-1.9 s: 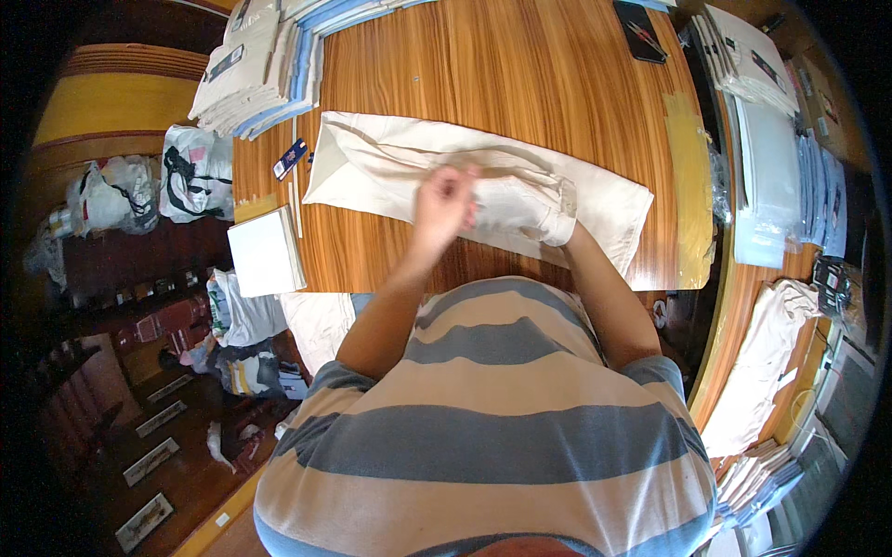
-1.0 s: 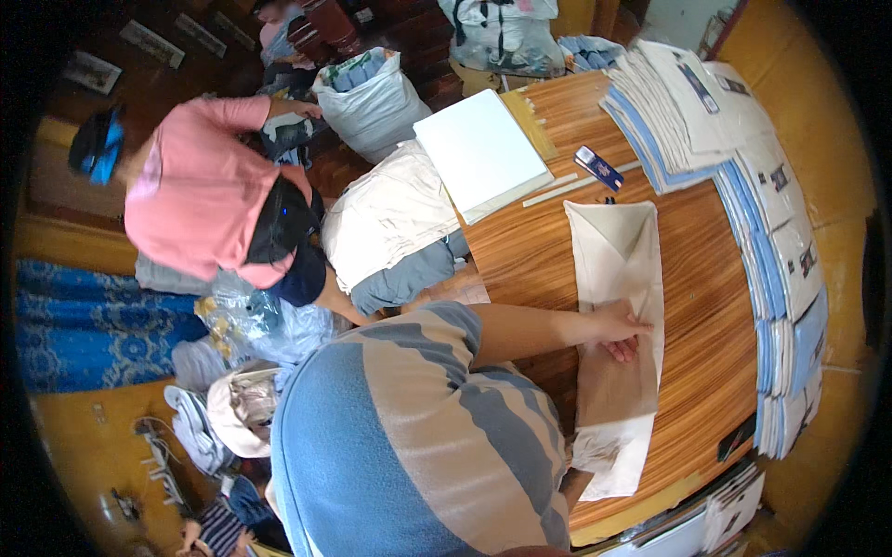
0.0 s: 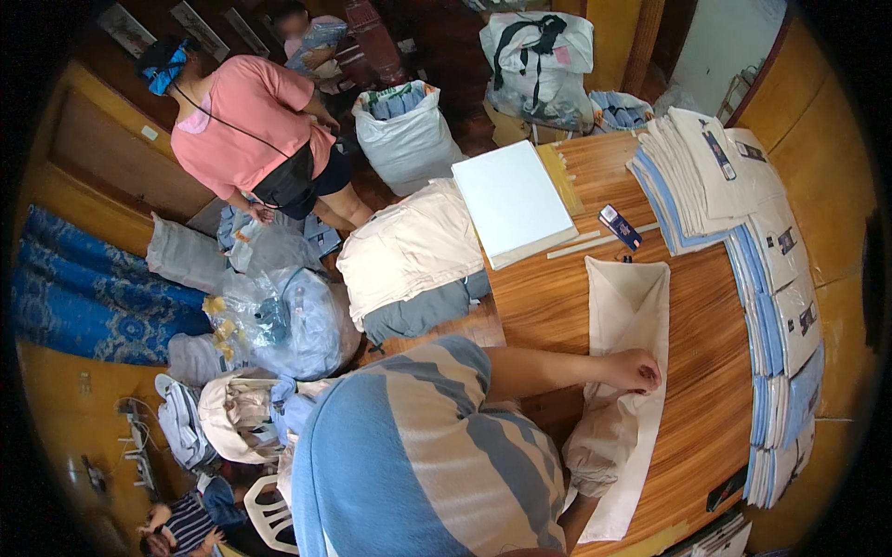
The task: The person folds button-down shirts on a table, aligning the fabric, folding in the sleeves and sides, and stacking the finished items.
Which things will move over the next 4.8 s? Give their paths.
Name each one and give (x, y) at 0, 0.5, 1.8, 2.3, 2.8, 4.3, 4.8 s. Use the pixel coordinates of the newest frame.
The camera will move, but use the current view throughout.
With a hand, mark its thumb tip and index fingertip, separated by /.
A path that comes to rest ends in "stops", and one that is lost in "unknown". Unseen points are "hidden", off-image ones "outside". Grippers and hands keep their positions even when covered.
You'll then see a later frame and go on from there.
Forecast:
left hand: (653, 388)/(654, 385) (647, 377)/(643, 375) (640, 367)/(646, 363) (636, 360)/(643, 357) (629, 370)/(645, 361) (647, 349)/(648, 347) (651, 352)/(656, 350)
right hand: (603, 433)/(615, 424) (600, 428)/(610, 421) (610, 506)/(626, 488) (612, 504)/(614, 497) (624, 489)/(618, 496) (647, 374)/(650, 369) (649, 369)/(654, 365)

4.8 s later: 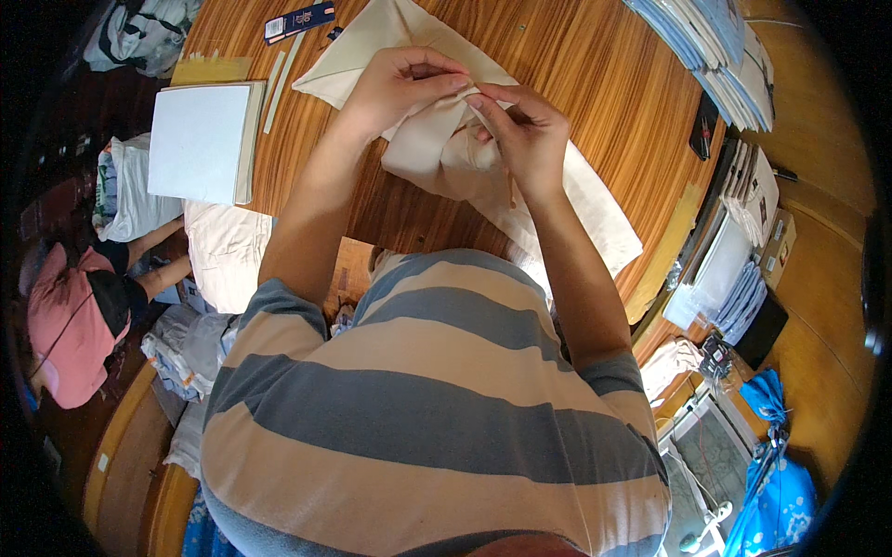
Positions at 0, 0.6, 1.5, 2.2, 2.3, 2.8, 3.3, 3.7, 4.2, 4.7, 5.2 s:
cream button-down shirt: (471, 150) (468, 152) (465, 155) (470, 155) (471, 159) (467, 167) (468, 170) (467, 172) (466, 174) (462, 169) (464, 165)
left hand: (457, 83)/(464, 73) (458, 101)/(461, 78) (469, 101)/(470, 82) (482, 101)/(484, 86) (481, 102)/(484, 86) (475, 108)/(477, 90) (473, 114)/(476, 98) (470, 115)/(474, 98) (476, 114)/(473, 98) (468, 107)/(468, 99) (471, 98)/(472, 89)
right hand: (474, 102)/(477, 91) (477, 105)/(477, 96) (482, 101)/(486, 88) (499, 104)/(502, 93) (499, 104)/(502, 94) (490, 112)/(492, 104) (490, 114)/(491, 109) (491, 114)/(492, 110) (491, 113)/(494, 110) (491, 112)/(493, 108) (484, 106)/(488, 102)

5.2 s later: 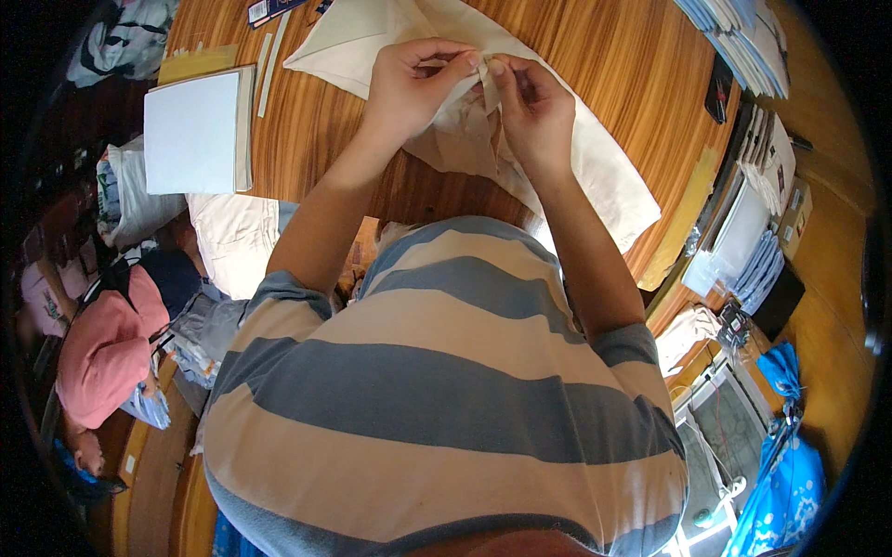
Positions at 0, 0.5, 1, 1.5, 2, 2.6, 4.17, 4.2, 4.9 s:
left hand: (473, 61)/(474, 51) (471, 70)/(470, 56) (467, 68)/(466, 57) (470, 55)/(470, 52) (470, 42)/(468, 34) (468, 56)/(466, 51) stops
right hand: (488, 68)/(492, 64) (486, 74)/(485, 65) (486, 73)/(484, 66) (490, 68)/(492, 60) (475, 59)/(486, 44) (480, 72)/(487, 61) (485, 63)/(485, 51) stops

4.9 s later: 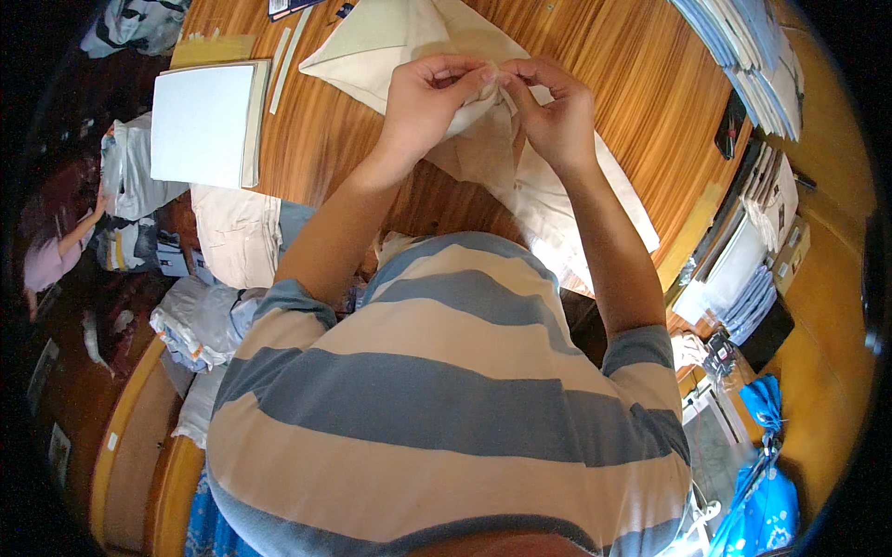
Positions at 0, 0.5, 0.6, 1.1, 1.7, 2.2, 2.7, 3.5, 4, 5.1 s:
cream button-down shirt: (495, 142) (497, 142) (497, 138) (508, 122) (514, 127) (504, 139) (499, 156) (501, 188) (507, 137) (521, 160)
left hand: (487, 74)/(488, 67) (488, 91)/(489, 71) (489, 88)/(491, 70) (463, 61)/(465, 14) (403, 65)/(404, 20) (387, 89)/(371, 58) (341, 84)/(318, 79) (416, 134)/(415, 85) (386, 118)/(379, 111) (442, 128)/(456, 67)
right hand: (503, 79)/(505, 70) (505, 78)/(494, 81) (508, 86)/(504, 73) (552, 107)/(550, 101) (606, 225)/(630, 219) (601, 143)/(620, 135) (380, 302)/(387, 263) (631, 214)/(660, 203) (599, 237)/(609, 226) (569, 174)/(575, 163)

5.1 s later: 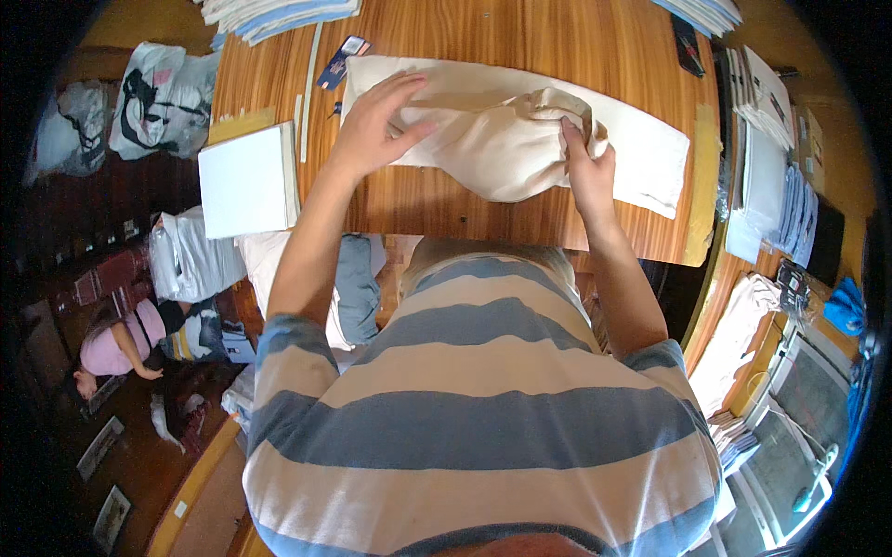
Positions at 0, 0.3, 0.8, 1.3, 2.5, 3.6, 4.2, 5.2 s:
cream button-down shirt: (509, 134) (521, 132) (521, 133) (519, 130) (563, 111) (532, 82) (543, 144) (571, 96)
left hand: (433, 125)/(427, 80) (430, 131)/(427, 90) (416, 109)/(400, 87) (408, 89)/(406, 76) (556, 128)/(558, 71) (551, 138)/(551, 99) (538, 254)/(553, 218) (580, 123)/(562, 97)
right hand: (555, 133)/(560, 126) (579, 120)/(591, 120) (592, 114)/(599, 123) (599, 108)/(606, 116) (643, 217)/(646, 192) (558, 76)/(569, 75) (614, 239)/(607, 208) (648, 133)/(664, 127)

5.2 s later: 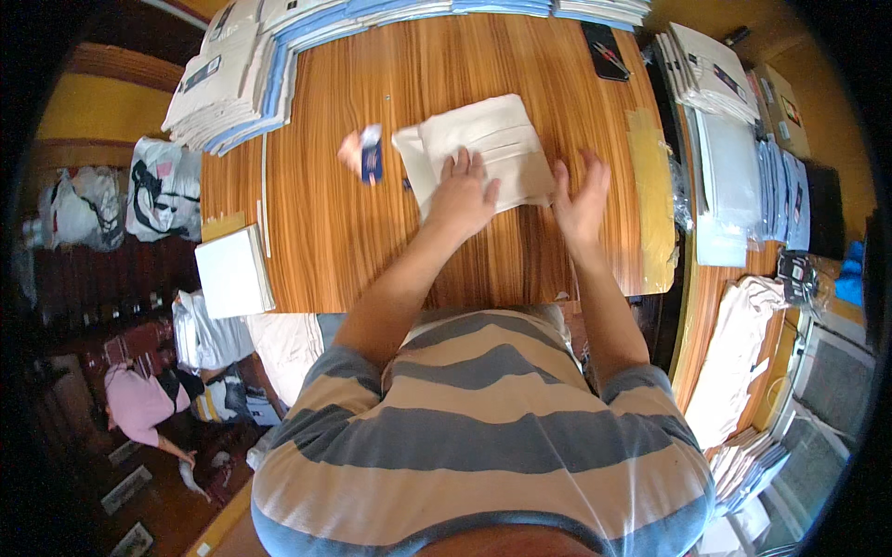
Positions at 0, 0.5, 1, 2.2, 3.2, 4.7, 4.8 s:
cream button-down shirt: (481, 150) (514, 164) (516, 190) (456, 206) (458, 218) stops
left hand: (493, 176)/(475, 154) (463, 163)/(445, 172) (471, 198)/(461, 203) (449, 231)/(438, 191) (468, 266)/(443, 192) (461, 252)/(443, 193) (463, 253)/(443, 194)
right hand: (562, 165)/(583, 152) (537, 197)/(545, 212) (547, 220)/(543, 223) (460, 234)/(479, 238) (459, 168)/(457, 152) (484, 262)/(492, 259) (476, 259)/(485, 258)

